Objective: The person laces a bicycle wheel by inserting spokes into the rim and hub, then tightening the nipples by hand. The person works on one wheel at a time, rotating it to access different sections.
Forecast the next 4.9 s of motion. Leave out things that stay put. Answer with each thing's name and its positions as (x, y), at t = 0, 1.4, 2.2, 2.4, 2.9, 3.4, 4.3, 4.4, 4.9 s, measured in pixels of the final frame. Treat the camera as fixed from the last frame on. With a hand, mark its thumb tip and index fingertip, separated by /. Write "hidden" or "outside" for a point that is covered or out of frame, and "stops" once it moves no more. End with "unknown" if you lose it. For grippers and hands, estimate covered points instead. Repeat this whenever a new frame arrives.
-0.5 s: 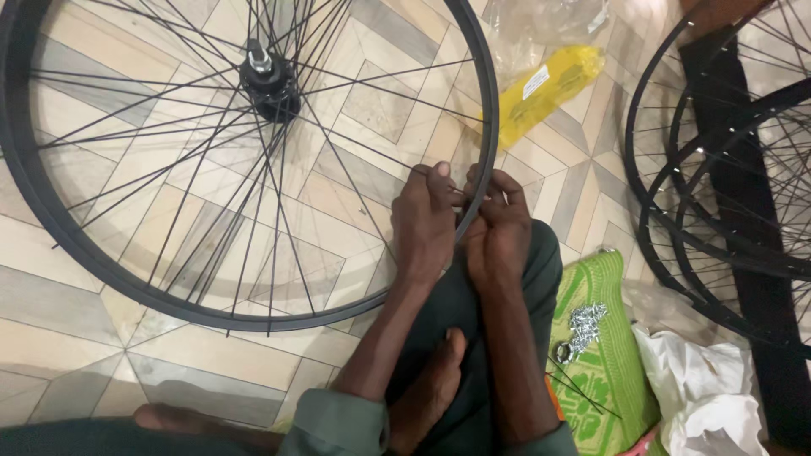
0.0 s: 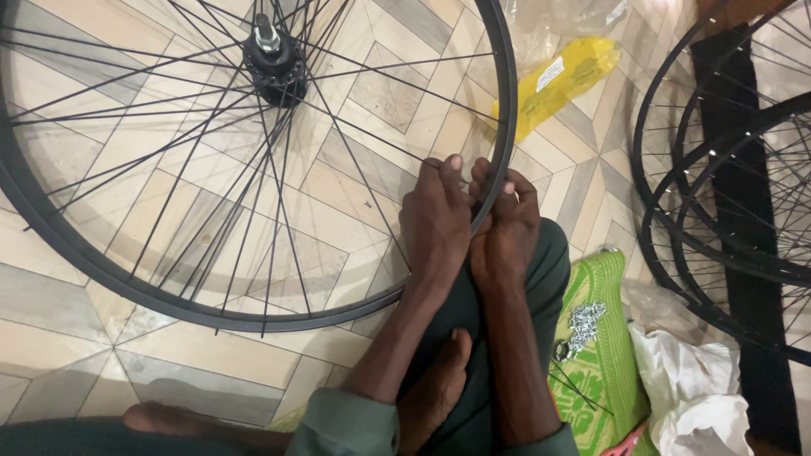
left hand: (454, 157)/(456, 176) (452, 153)/(451, 175) (478, 185)/(470, 199) (487, 189)/(472, 196) (475, 177)/(463, 190) (472, 171)/(468, 196) (471, 174)/(470, 197) (472, 172)/(470, 196) (477, 186)/(438, 183)
right hand: (508, 184)/(504, 172) (490, 206)/(500, 197) (486, 206)/(500, 195) (484, 204)/(491, 196) (510, 202)/(507, 187) (489, 204)/(505, 193) (486, 205)/(500, 195) (486, 208)/(498, 197) (487, 211)/(491, 196)

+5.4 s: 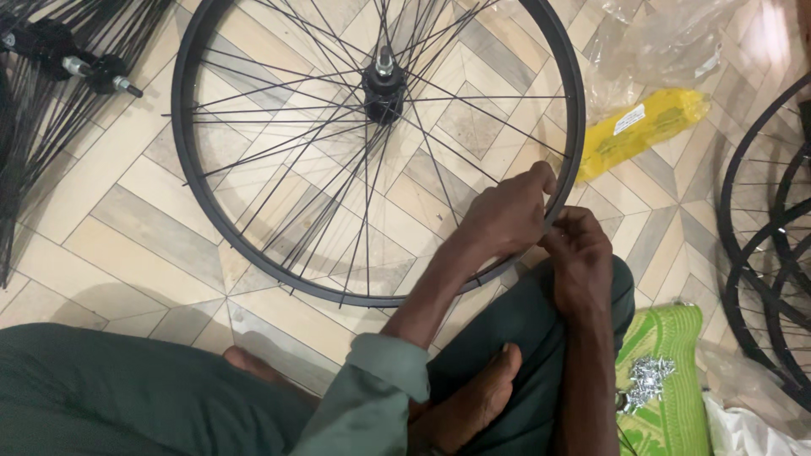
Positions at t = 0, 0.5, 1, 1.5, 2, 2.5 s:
left hand: (543, 215)/(544, 190) (467, 190)/(453, 147) (479, 195)/(474, 218) (484, 196)/(481, 221) (493, 216)/(485, 239) (516, 208)/(499, 213)
right hand: (546, 234)/(551, 217) (551, 226)/(559, 215) (561, 206)/(558, 201) (563, 201)/(556, 197) stops

